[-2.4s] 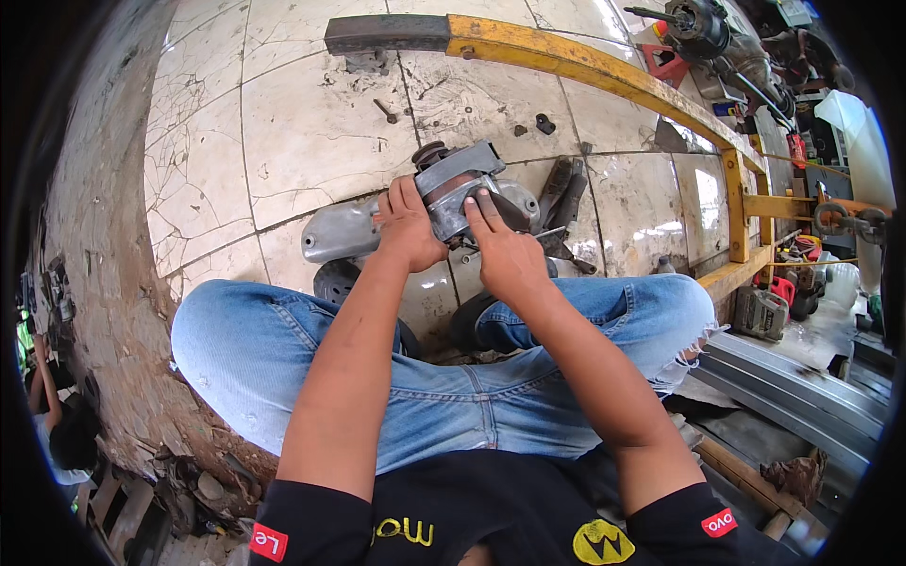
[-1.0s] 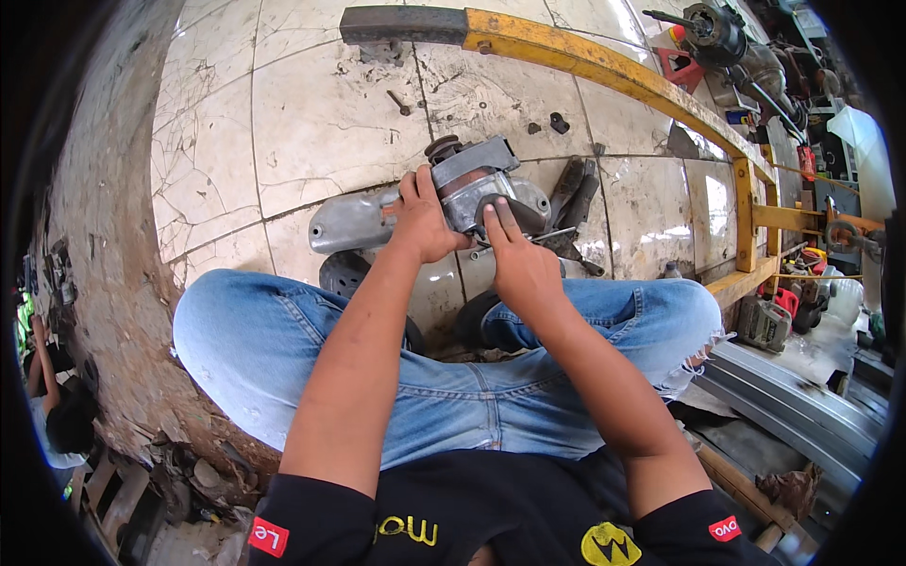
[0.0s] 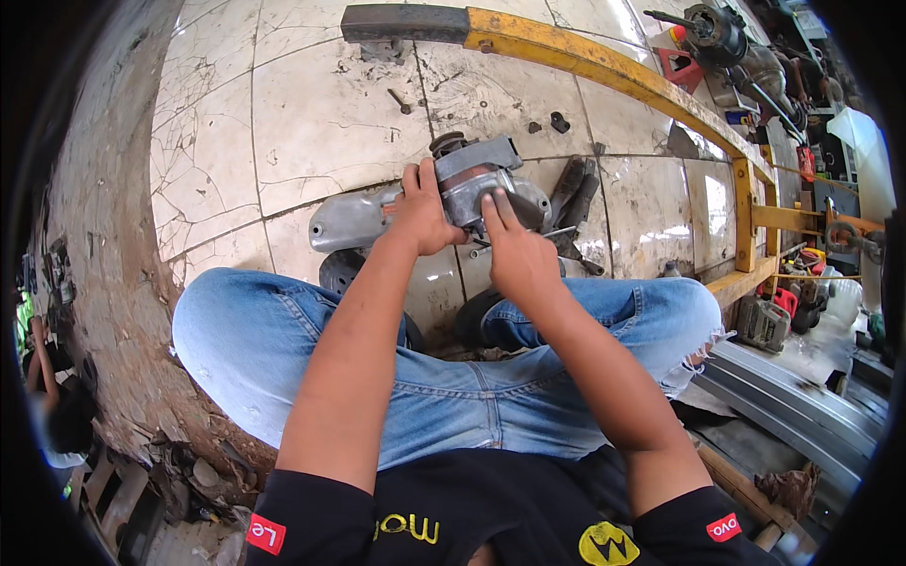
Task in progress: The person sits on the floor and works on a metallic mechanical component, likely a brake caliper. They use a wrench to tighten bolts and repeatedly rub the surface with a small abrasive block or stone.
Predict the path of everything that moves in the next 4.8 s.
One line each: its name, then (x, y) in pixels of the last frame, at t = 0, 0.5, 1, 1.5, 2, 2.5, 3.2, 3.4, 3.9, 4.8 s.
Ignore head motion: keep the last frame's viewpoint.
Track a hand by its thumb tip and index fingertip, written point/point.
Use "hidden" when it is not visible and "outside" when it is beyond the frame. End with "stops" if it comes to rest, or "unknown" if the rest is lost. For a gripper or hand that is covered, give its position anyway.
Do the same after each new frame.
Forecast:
small folded piece of sandpaper: (520, 211) (516, 189) (513, 193) (512, 190) (523, 190) (524, 196) (531, 203) (540, 176) (487, 121) (504, 124)
left hand: (463, 243)/(421, 160) (469, 237)/(415, 159) (450, 235)/(409, 160) (441, 247)/(406, 167) (452, 244)/(405, 171) (445, 248)/(410, 168) (449, 254)/(410, 172) (450, 257)/(412, 173) (450, 243)/(405, 167) (454, 237)/(406, 168)
right hand: (500, 242)/(491, 198) (506, 230)/(486, 182) (498, 215)/(484, 188) (521, 201)/(519, 185) (526, 202)/(525, 187) (526, 203)/(529, 191) (523, 207)/(527, 193) (544, 179)/(548, 170) (492, 125)/(495, 119) (511, 176)/(474, 145)

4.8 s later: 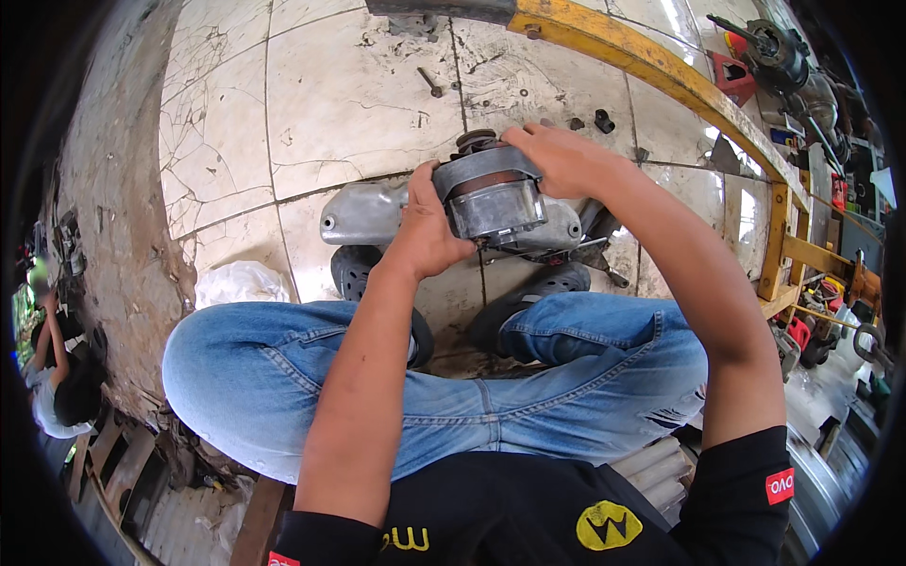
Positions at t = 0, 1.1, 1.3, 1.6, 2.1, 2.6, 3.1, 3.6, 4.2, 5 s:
grey metal alternator with pulley: (488, 190) (494, 221) (497, 221) (507, 216) (513, 211) (514, 203) (497, 162) (471, 167) (450, 179) (446, 175)
small folded piece of sandpaper: (544, 125) (557, 166) (559, 165) (567, 165) (572, 157) (573, 151) (564, 113) (532, 103) (505, 112) (487, 141)
long silver metal valve cover: (447, 216) (447, 216) (447, 216) (447, 216) (447, 216) (443, 214) (434, 186) (432, 187) (422, 190) (422, 190)
left hand: (477, 246)/(431, 164) (466, 276)/(441, 187) (468, 275)/(443, 187) (477, 271)/(452, 178) (485, 267)/(458, 177) (476, 250)/(460, 168) (464, 216)/(444, 126) (440, 219)/(416, 135) (437, 243)/(391, 157) (435, 237)/(392, 150)
right hand: (545, 183)/(508, 145) (544, 223)/(521, 179) (545, 214)/(524, 181) (552, 208)/(533, 180) (561, 204)/(538, 173) (561, 196)/(538, 165) (544, 153)/(526, 125) (522, 157)/(494, 120) (493, 164)/(463, 128) (472, 144)/(471, 118)

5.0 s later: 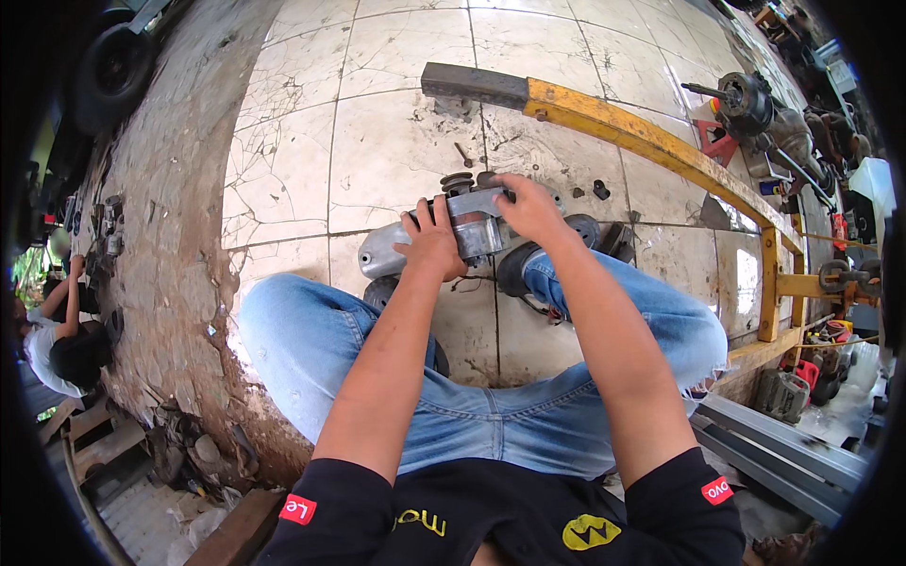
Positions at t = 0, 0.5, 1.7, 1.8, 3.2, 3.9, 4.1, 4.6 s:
small folded piece of sandpaper: (507, 194) (506, 232) stops
left hand: (462, 270)/(434, 198) (469, 257)/(443, 196) stops
right hand: (496, 195)/(496, 176) (508, 242)/(510, 233) (504, 273)/(499, 236) (504, 272)/(499, 234) (510, 268)/(496, 233) stops

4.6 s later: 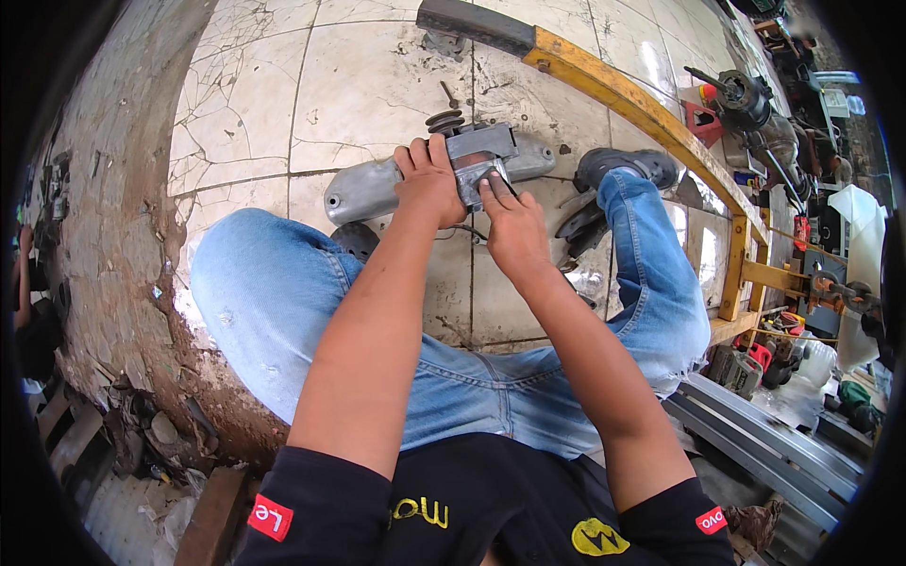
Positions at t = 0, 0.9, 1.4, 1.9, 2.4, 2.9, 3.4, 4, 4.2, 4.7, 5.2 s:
small folded piece of sandpaper: (503, 184) (501, 183) (496, 200) (497, 189) (498, 191) (495, 206) (497, 197) (499, 192) (497, 192) (492, 208) (500, 196)
left hand: (456, 209)/(430, 138) (454, 214)/(434, 136) (447, 215)/(425, 137) (449, 212)/(427, 136) (452, 203)/(425, 132) (442, 222)/(424, 132) (447, 222)/(428, 135) (447, 221)/(433, 136) (452, 221)/(425, 135) (445, 222)/(430, 138) (453, 223)/(429, 137)
right hand: (498, 220)/(483, 185) (491, 220)/(482, 183) (486, 225)/(480, 192) (487, 225)/(481, 191) (482, 225)/(480, 186) (475, 231)/(476, 191) (473, 230)/(477, 187) (474, 229)/(477, 184) (476, 225)/(479, 181) (481, 240)/(477, 190) (484, 233)/(483, 188)

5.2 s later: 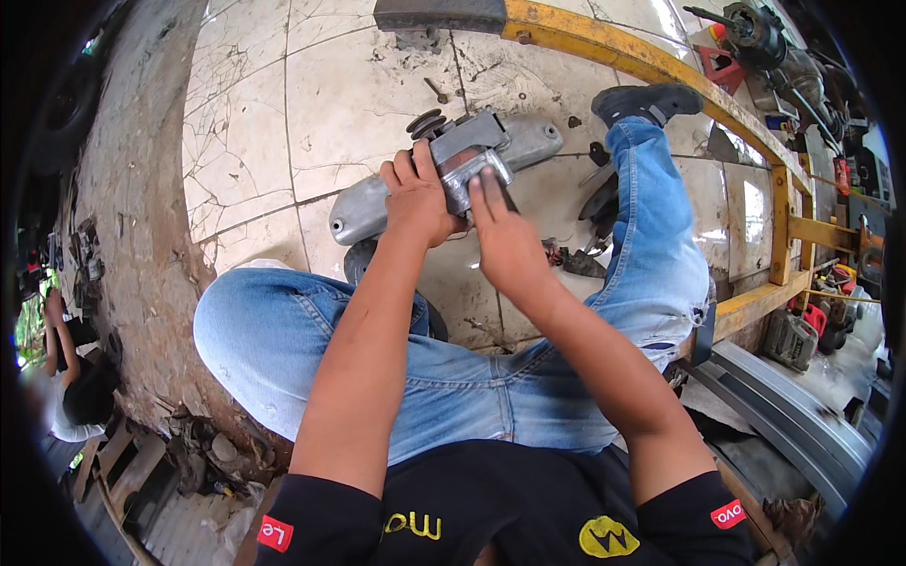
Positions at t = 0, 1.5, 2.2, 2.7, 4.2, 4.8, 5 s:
small folded piece of sandpaper: (501, 191) (502, 191) (499, 183) (508, 205) (492, 201) (525, 184) (542, 190)
right hand: (491, 233)/(481, 186) (506, 242)/(482, 188) (505, 240)/(478, 186) (508, 246)/(483, 195) (494, 246)/(471, 194) (526, 216)/(519, 160) (536, 225)/(538, 175)

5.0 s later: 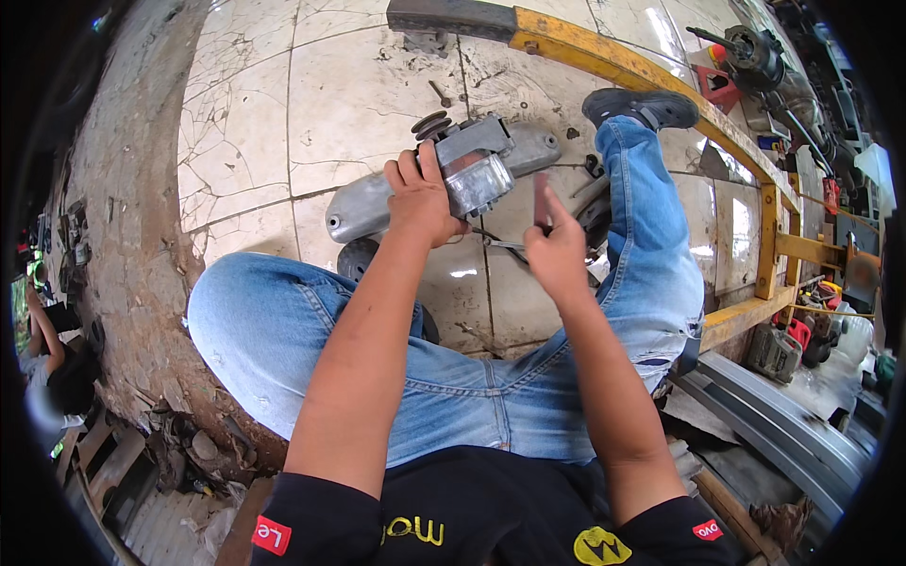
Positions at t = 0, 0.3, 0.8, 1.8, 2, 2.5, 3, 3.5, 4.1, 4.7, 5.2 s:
small folded piece of sandpaper: (541, 198) (506, 200) (501, 215) (513, 188) (507, 198) (511, 186) (516, 183) (513, 179) (498, 193) stops
left hand: (465, 233)/(421, 145) (460, 230)/(422, 144) (456, 231)/(416, 147) (462, 232)/(416, 150) (457, 237)/(410, 160) (462, 233)/(417, 162) (464, 234)/(415, 162) (462, 237)/(415, 163) stops
right hand: (533, 232)/(538, 184) (496, 244)/(487, 190) (490, 250)/(483, 198) (492, 231)/(489, 178) (492, 236)/(485, 186) (498, 228)/(487, 178) (505, 226)/(488, 175) (510, 231)/(484, 179) (502, 241)/(488, 196) (504, 236)/(478, 186) (485, 232)/(481, 162)

